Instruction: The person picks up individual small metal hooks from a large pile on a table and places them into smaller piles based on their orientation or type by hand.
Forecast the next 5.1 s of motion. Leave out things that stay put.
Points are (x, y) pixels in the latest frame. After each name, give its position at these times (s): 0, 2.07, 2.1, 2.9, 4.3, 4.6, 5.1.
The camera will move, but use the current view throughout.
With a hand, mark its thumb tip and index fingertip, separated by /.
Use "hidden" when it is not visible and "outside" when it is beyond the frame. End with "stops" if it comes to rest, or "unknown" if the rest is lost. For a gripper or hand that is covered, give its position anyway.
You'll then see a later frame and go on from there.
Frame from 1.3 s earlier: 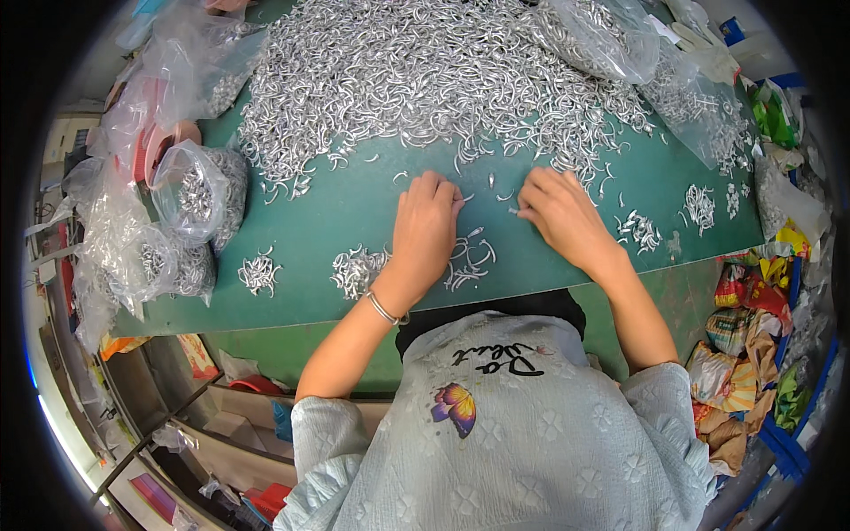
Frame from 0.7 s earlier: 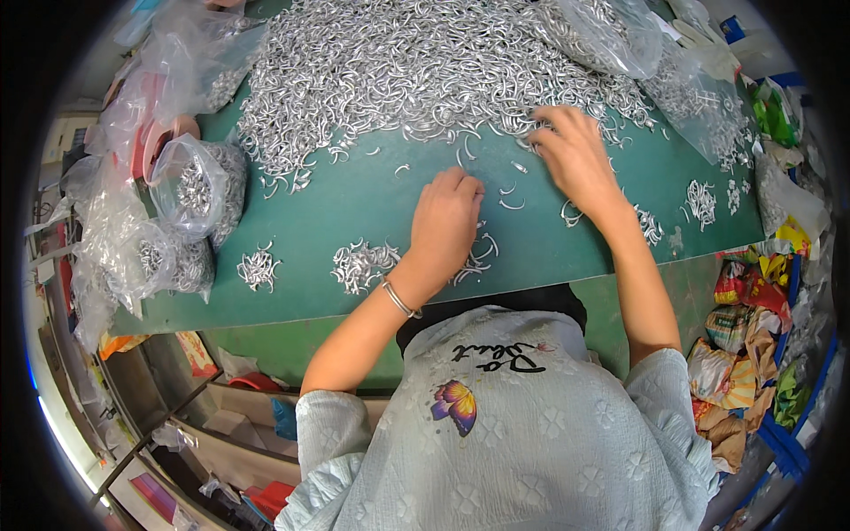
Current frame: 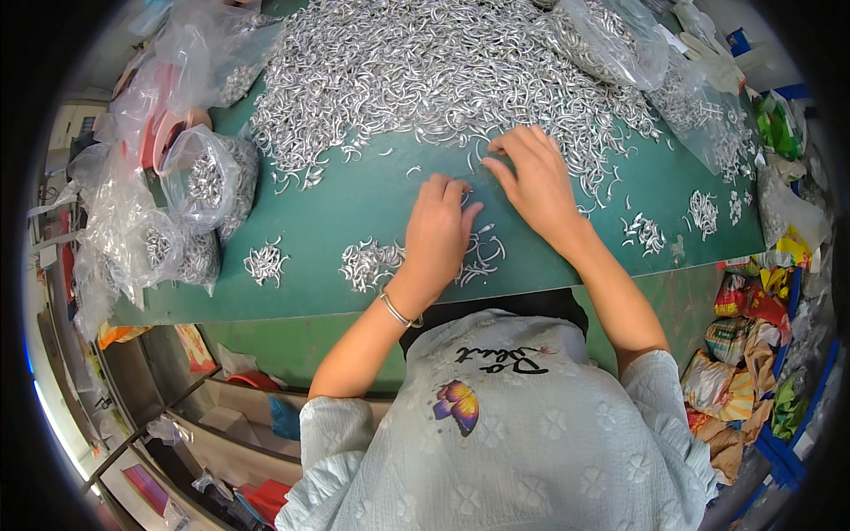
left hand: (467, 201)/(465, 188) (429, 182)/(427, 175) (428, 183)/(427, 176) (437, 183)/(434, 163) (432, 191)/(431, 166) (409, 179)/(406, 159) (407, 184)/(401, 156)
right hand: (487, 169)/(491, 159) (485, 187)/(488, 174) (483, 181)/(487, 166) (504, 164)/(504, 147) (481, 135)/(478, 111) (512, 141)/(492, 121) (490, 150)/(478, 139)

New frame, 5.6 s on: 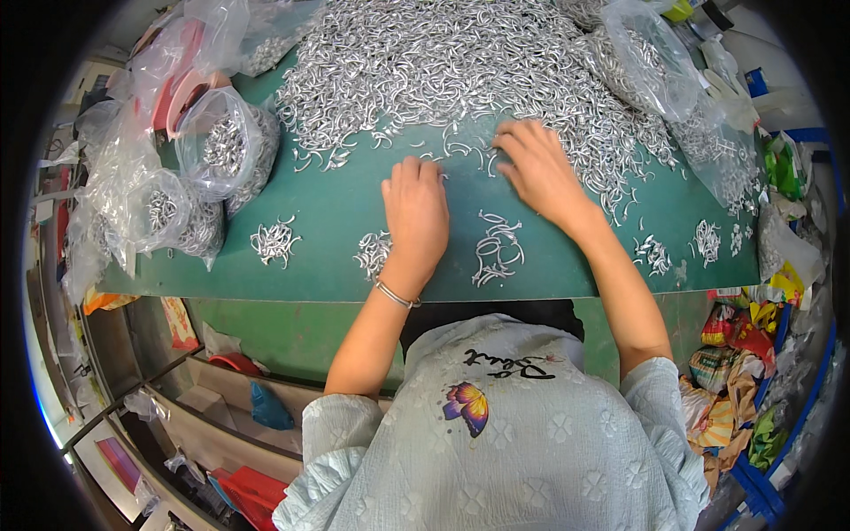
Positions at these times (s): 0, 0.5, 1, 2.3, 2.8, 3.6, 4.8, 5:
small bunch of silver hooks: hidden hidden hidden (425, 170) (416, 181) (393, 196) (400, 190) (402, 193)
left hand: (441, 183)/(441, 168) (462, 173)/(459, 160) (450, 182)/(450, 173) (437, 189)/(422, 165) (420, 196)/(410, 166) (397, 197)/(388, 191) (402, 202)/(403, 175) (407, 201)/(403, 179)
right hand: (504, 164)/(501, 147) (517, 159)/(513, 150) (502, 185)/(501, 181) (463, 175)/(461, 163) (478, 180)/(473, 167) (439, 189)/(436, 180) (472, 192)/(463, 185) (463, 182)/(458, 172)

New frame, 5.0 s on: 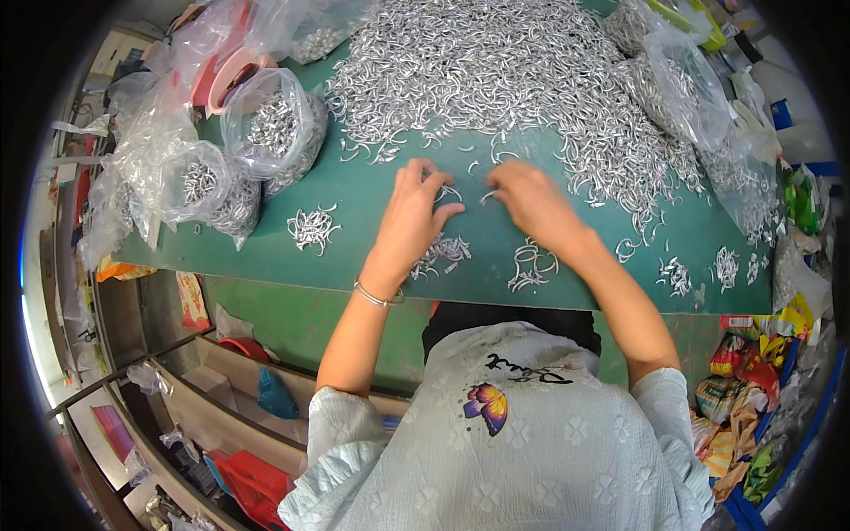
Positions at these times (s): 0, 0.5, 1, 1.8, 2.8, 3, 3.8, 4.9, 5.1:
small bunch of silver hooks: (445, 194) (437, 192) (436, 193) (433, 197) (427, 192) (422, 195) (376, 200) (324, 228) (331, 233)
left hand: (449, 203)/(448, 181) (439, 196)/(434, 178) (439, 198)/(434, 178) (446, 199)/(439, 181) (437, 198)/(430, 172) (431, 200)/(420, 169) (379, 205)/(378, 191) (349, 215)/(339, 201) (368, 219)/(359, 203)
right hand: (505, 189)/(500, 180) (518, 160)/(520, 152) (497, 154)/(496, 145) (483, 166)/(480, 155) (524, 206)/(521, 199) (519, 196)/(516, 191) (551, 246)/(556, 240) (693, 283)/(694, 278) (695, 278)/(696, 276)

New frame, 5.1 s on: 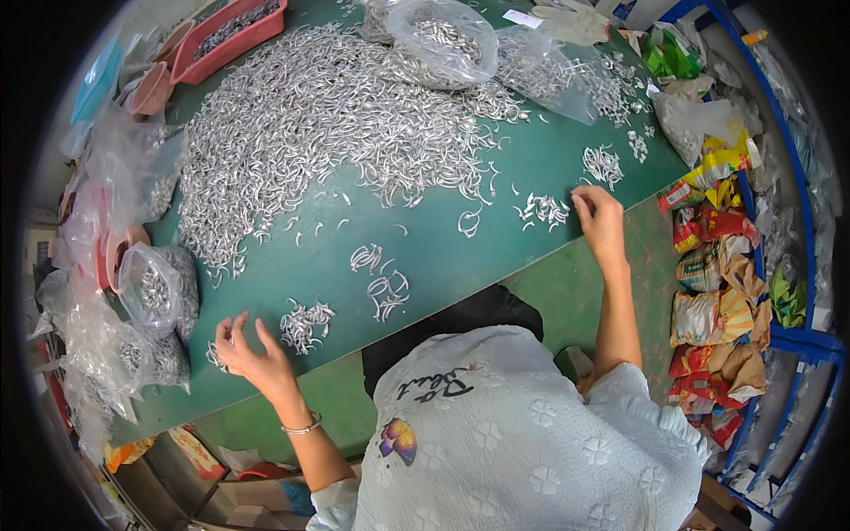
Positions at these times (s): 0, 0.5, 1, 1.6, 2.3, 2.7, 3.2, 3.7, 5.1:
left hand: (256, 323)/(242, 315) (341, 306)/(330, 287) (370, 290)/(363, 263) (382, 291)/(371, 265) (395, 287)/(383, 259) (401, 287)/(392, 260) (431, 278)/(422, 248) (437, 279)/(436, 252) (268, 320)/(265, 300)
right hand: (576, 196)/(576, 192) (522, 204)/(518, 194) (510, 228)/(507, 212) (454, 228)/(450, 208) (447, 218)/(448, 210) (449, 201)/(447, 190) (443, 231)/(443, 215) (434, 242)/(430, 216) (429, 208)/(429, 172)

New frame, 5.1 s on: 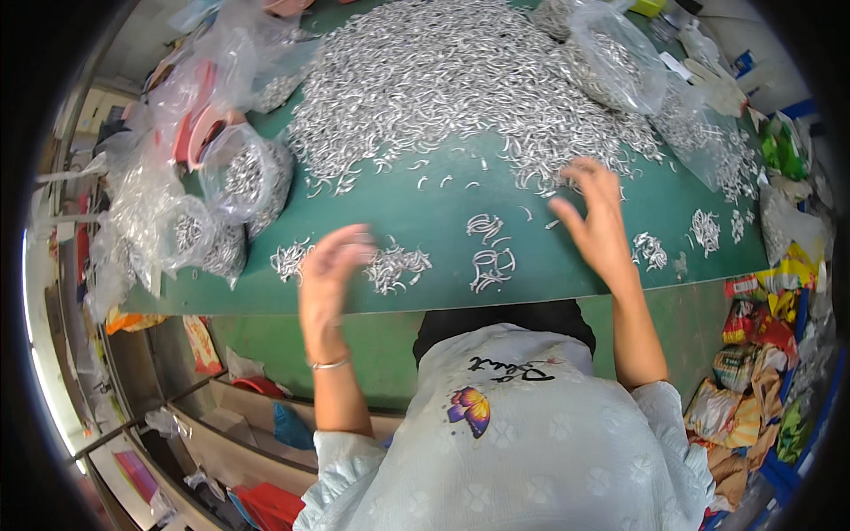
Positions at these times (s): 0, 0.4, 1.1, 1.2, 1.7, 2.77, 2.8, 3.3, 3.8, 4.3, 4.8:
bunch of long curved silver hooks: (490, 258) (490, 258) (500, 258) (501, 255) (504, 252) (515, 250) (514, 252) (509, 256) (503, 262) stops
handful of silver hooks: hidden hidden hidden hidden hidden hidden hidden hidden (545, 173) (531, 173) (481, 144)
curved silver hook: (526, 212) (526, 212) (526, 212) (526, 212) (552, 222) (645, 225) (627, 225) (434, 250) hidden hidden hidden
left hand: (356, 248)/(359, 228) (280, 264)/(281, 246) (501, 255)/(501, 223) (509, 266)/(512, 236) (512, 271)/(513, 254) (508, 265)/(514, 244) (508, 267)/(515, 246) (419, 275)/(422, 252) (422, 271)/(430, 257) (465, 271)/(473, 256) (506, 276)/(506, 243)
right hand: (555, 205)/(568, 173) (558, 209)/(563, 175) (571, 203)/(569, 189) (568, 206)/(568, 191) (557, 233)/(564, 225) (646, 234)/(650, 230) (627, 235)/(632, 231) (446, 258)/(448, 246) (532, 196)/(542, 159) (520, 179)/(519, 158) (473, 121)/(460, 115)

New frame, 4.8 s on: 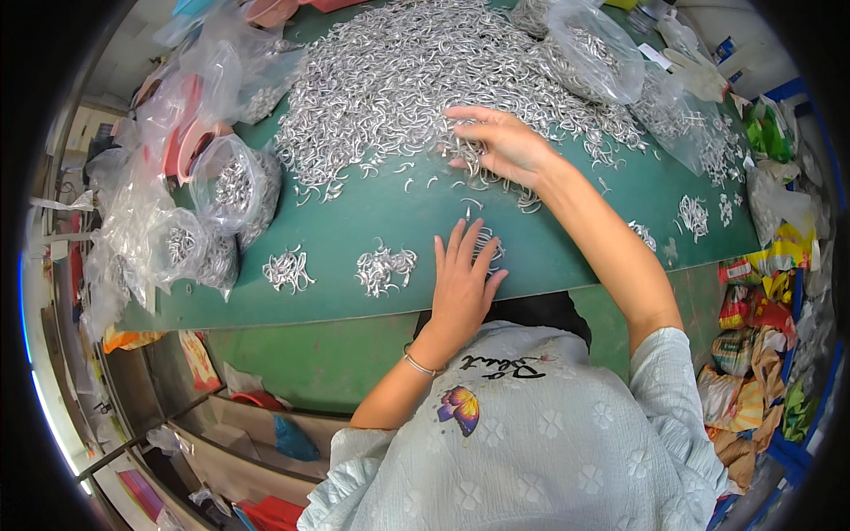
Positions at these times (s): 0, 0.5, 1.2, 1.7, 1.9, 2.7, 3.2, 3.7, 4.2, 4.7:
handful of silver hooks: (465, 143) (499, 155) (493, 155) (483, 167) (464, 173) (484, 177) hidden hidden hidden hidden
curved silver hook: hidden hidden hidden hidden hidden hidden (502, 205) (502, 205) (527, 191) hidden
left hand: (497, 273)/(495, 240) (456, 218)/(479, 197) (505, 271)/(505, 229) (507, 270)/(512, 250) (507, 269)/(513, 251) (508, 268)/(512, 253) (506, 266)/(509, 254) (478, 246)/(479, 228) (461, 224)/(461, 219) (402, 210)/(399, 206)
right hand: (456, 121)/(443, 116) (505, 158)/(491, 136) (484, 181)/(486, 141) (476, 185)/(476, 160) (460, 186)/(458, 172) (531, 155)/(534, 115) (538, 161)/(532, 143) (516, 193)/(519, 176) (527, 198)/(530, 190) (507, 178)/(502, 164)

